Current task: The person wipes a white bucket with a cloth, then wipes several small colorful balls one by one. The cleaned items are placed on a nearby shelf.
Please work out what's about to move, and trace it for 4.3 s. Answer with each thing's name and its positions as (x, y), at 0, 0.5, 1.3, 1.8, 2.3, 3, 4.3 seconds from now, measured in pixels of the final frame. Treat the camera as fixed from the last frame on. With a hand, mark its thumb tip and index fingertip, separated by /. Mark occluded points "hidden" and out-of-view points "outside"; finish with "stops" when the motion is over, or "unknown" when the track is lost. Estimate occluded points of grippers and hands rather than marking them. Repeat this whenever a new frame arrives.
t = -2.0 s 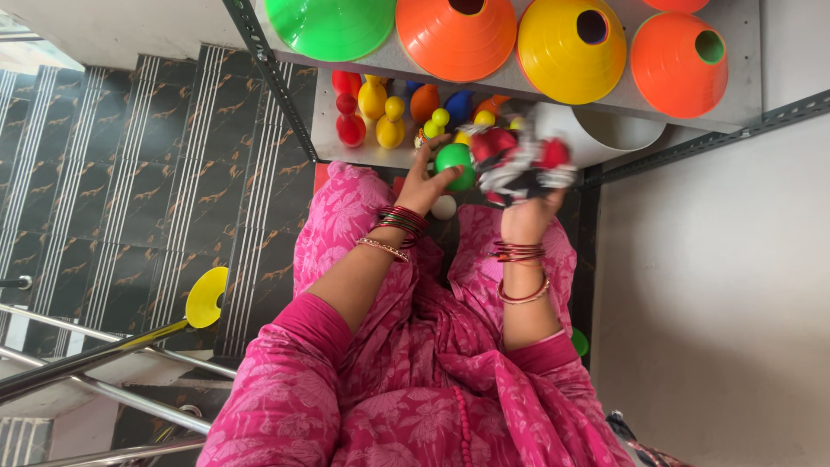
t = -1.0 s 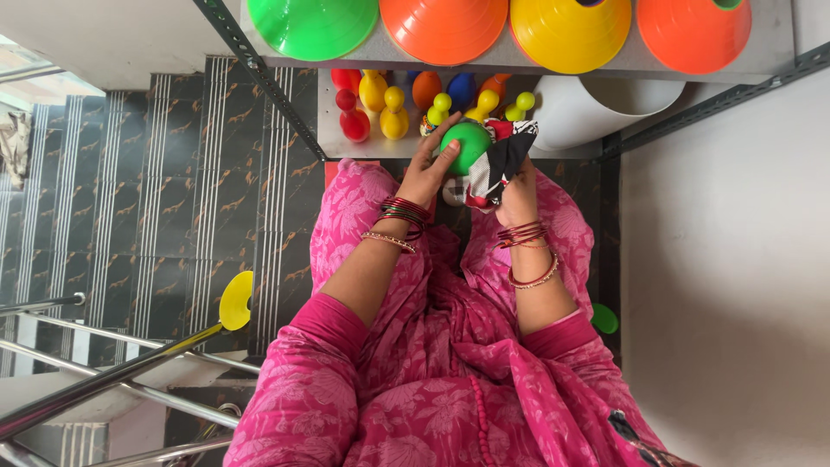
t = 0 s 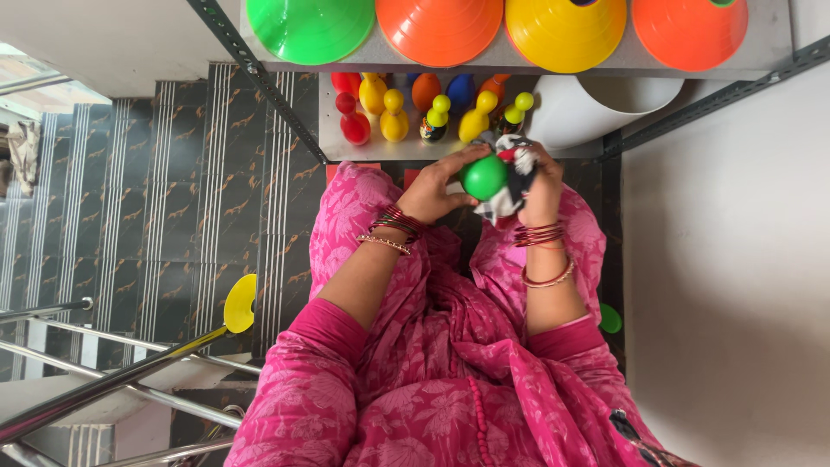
black, white and red patterned cloth: (514, 175) (535, 210) (590, 141) (596, 128) (596, 128) (512, 180) (469, 179)
green ball: (484, 175) (510, 148) (592, 96) (602, 90) hidden hidden hidden
left hand: (474, 204)/(484, 147) (502, 167)/(496, 128) (574, 93)/(573, 83) (586, 90)/(584, 82) (573, 98)/(574, 89) (466, 139)/(466, 144) (448, 152)/(443, 162)
right hand: (525, 158)/(511, 150) (555, 160)/(541, 172) (619, 112)/(601, 110) (630, 105)/(615, 102) (635, 107)/(620, 99) (512, 144)/(515, 152) (468, 152)/(467, 151)

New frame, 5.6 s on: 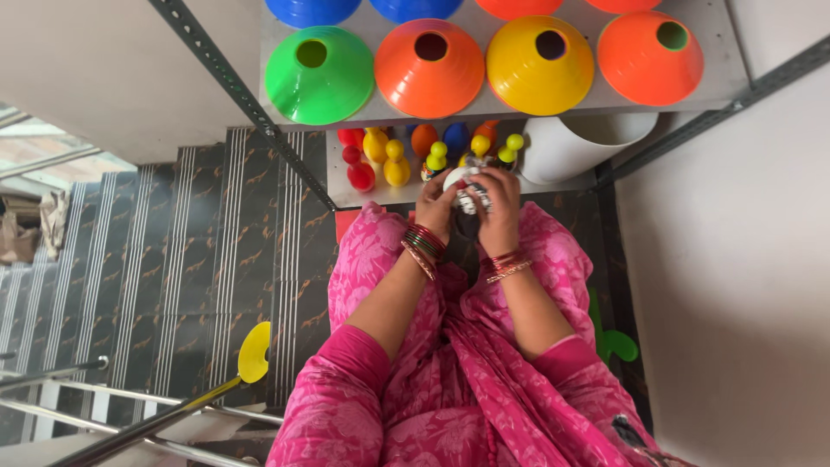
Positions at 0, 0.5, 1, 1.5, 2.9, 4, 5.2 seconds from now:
black, white and red patterned cloth: (473, 195) (516, 201) (487, 186) (504, 198) (504, 203) (482, 201) (503, 234)
white ball: (456, 183) (487, 189) (469, 182) (475, 191) (477, 190) hidden (494, 169)
left hand: (457, 184)/(452, 170) (488, 196)/(480, 166) (478, 183)/(476, 161) (480, 189)/(479, 167) (478, 195)/(453, 161) (463, 209)/(467, 168) (500, 191)/(479, 147)
right hand: (468, 192)/(475, 177) (523, 178)/(527, 163) (482, 192)/(496, 176) (502, 176)/(510, 166) (510, 180)/(511, 165) (475, 195)/(485, 176) (516, 175)/(510, 176)

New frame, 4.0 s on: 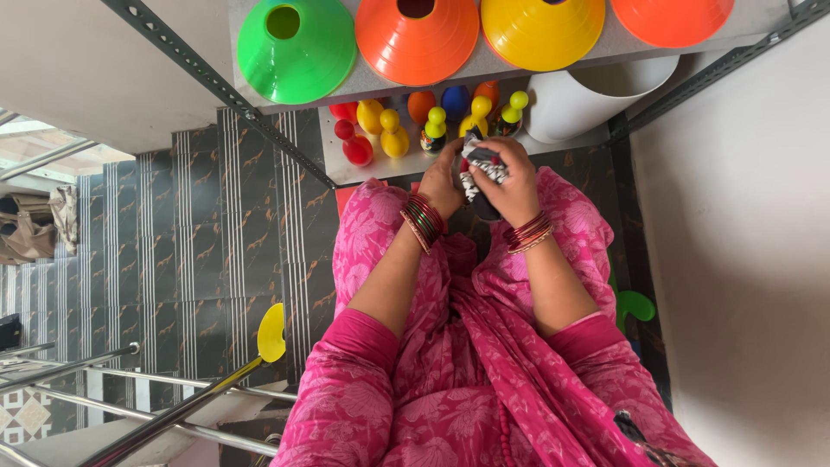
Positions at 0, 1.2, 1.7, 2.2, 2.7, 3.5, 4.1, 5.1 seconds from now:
black, white and red patterned cloth: (481, 174) (508, 205) (555, 149) (572, 125) (567, 126) (630, 226) (564, 323) (534, 313)
white ball: hidden (490, 137) (568, 87) (583, 81) hidden hidden hidden hidden
light blue ball: hidden hidden hidden hidden hidden (590, 330) hidden (584, 284)
left hand: (463, 183)/(463, 137) (501, 160)/(474, 113) (552, 99)/(547, 78) (567, 88)/(565, 79) (569, 83)/(571, 81) (627, 188)/(644, 176) (586, 297)/(589, 295) (546, 285)/(546, 279)
right hand: (473, 168)/(482, 146) (517, 140)/(512, 141) (585, 97)/(573, 103) (598, 91)/(589, 92) (589, 91)/(579, 83) (653, 204)/(644, 195) (576, 291)/(577, 282) (548, 285)/(564, 289)

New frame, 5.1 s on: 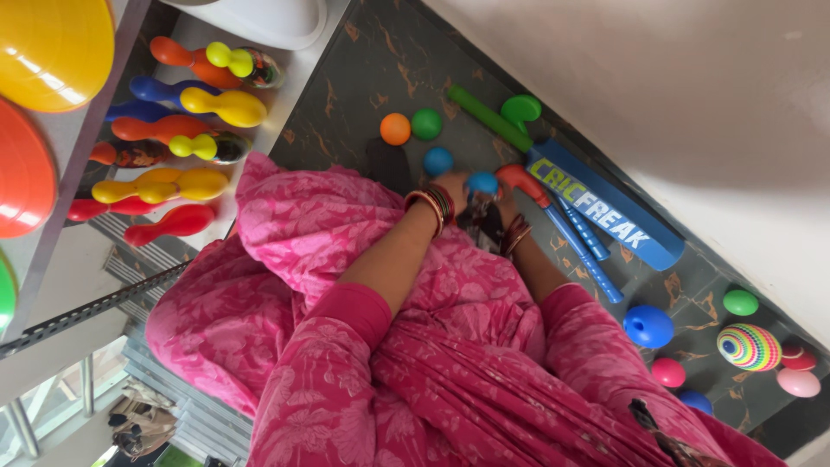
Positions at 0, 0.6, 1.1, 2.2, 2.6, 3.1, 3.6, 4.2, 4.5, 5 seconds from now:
black, white and red patterned cloth: (482, 221) (418, 247) (256, 221) (247, 215) (182, 325) (235, 231) (191, 302) (194, 285) (194, 293) (209, 265)
light blue ball: (482, 185) (318, 242) (127, 414) (105, 435) (106, 438) outside (93, 466) (97, 465) outside (95, 449)
left hand: (469, 188)/(469, 178) (367, 173)/(343, 134) (238, 271)/(206, 245) (236, 276)/(197, 250) (237, 274)/(172, 269) (248, 296)/(183, 272) (245, 286)/(164, 273) (259, 281)/(164, 272) (247, 289)/(171, 274) (214, 288)/(181, 263)
right hand: (471, 186)/(496, 167) (376, 217)/(371, 132) (243, 171)/(253, 141) (230, 209)/(224, 180) (199, 335)/(160, 313) (221, 223)/(209, 201) (201, 316)/(165, 285) (193, 301)/(173, 265) (193, 305)/(166, 276) (192, 275)/(183, 236)

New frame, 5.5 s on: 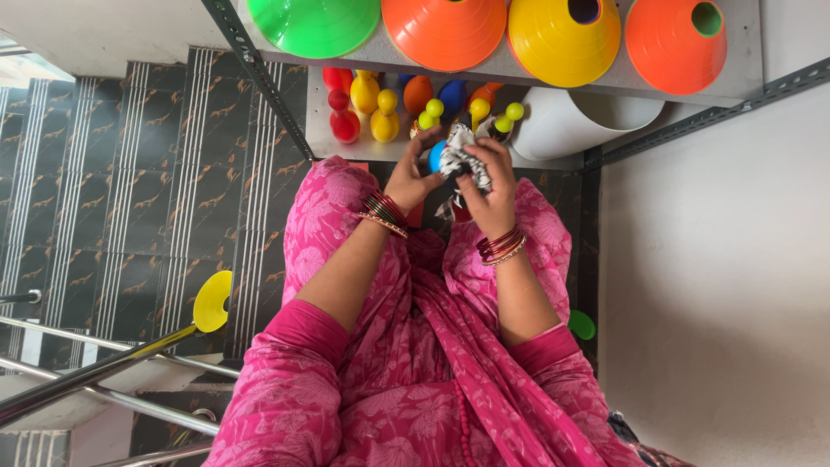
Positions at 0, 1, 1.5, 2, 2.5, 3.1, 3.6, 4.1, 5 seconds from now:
black, white and red patterned cloth: (462, 157) (459, 165) (471, 177) (465, 173) (455, 178) (457, 162) (486, 196) (535, 189) (560, 141)
light blue ball: (437, 158) (427, 162) (432, 165) (422, 159) (421, 160) (418, 162) (445, 164) (497, 148) hidden
left hand: (449, 175)/(441, 129) (444, 175)/(445, 137) (439, 165)/(435, 140) (439, 160)/(437, 142) (428, 150)/(422, 139) (431, 168)/(430, 138) (443, 148)/(455, 132) (504, 137)/(497, 135) (553, 110)/(558, 113)
right hand: (456, 172)/(468, 148) (455, 178)/(465, 149) (470, 170)/(485, 144) (461, 178)/(475, 149) (465, 157)/(462, 147) (457, 169)/(468, 142) (496, 170)/(492, 153) (550, 150)/(548, 145) (584, 126)/(581, 125)

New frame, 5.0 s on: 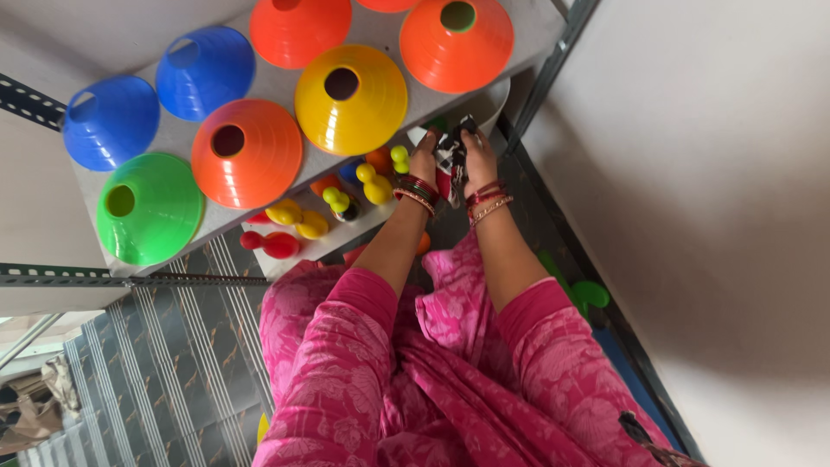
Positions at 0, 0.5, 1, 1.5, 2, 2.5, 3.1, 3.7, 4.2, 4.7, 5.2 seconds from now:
black, white and red patterned cloth: (454, 156) (535, 203) (553, 278) (521, 310) (513, 301) (522, 291) (448, 302) (328, 295) (326, 297) (366, 267) (353, 285)
light blue ball: hidden (499, 298) (499, 298) hidden hidden hidden (404, 267) (303, 289) (315, 284) (320, 295) (322, 280)
left hand: (430, 132)/(440, 126) (525, 174)/(525, 158) (561, 262)/(563, 266) (509, 286)/(496, 283) (508, 278)/(495, 285) (513, 248)/(495, 256) (404, 258)/(385, 242) (306, 282)/(289, 268) (325, 272)/(310, 256) (325, 287)/(320, 257) (316, 274)/(316, 253)
right hand: (464, 131)/(466, 126) (548, 168)/(543, 166) (563, 257)/(557, 253) (525, 281)/(524, 284) (511, 281)/(504, 276) (522, 265)/(519, 260) (445, 279)/(440, 254) (319, 290)/(325, 266) (322, 301)/(317, 277) (362, 257)/(356, 242) (347, 277)/(350, 250)

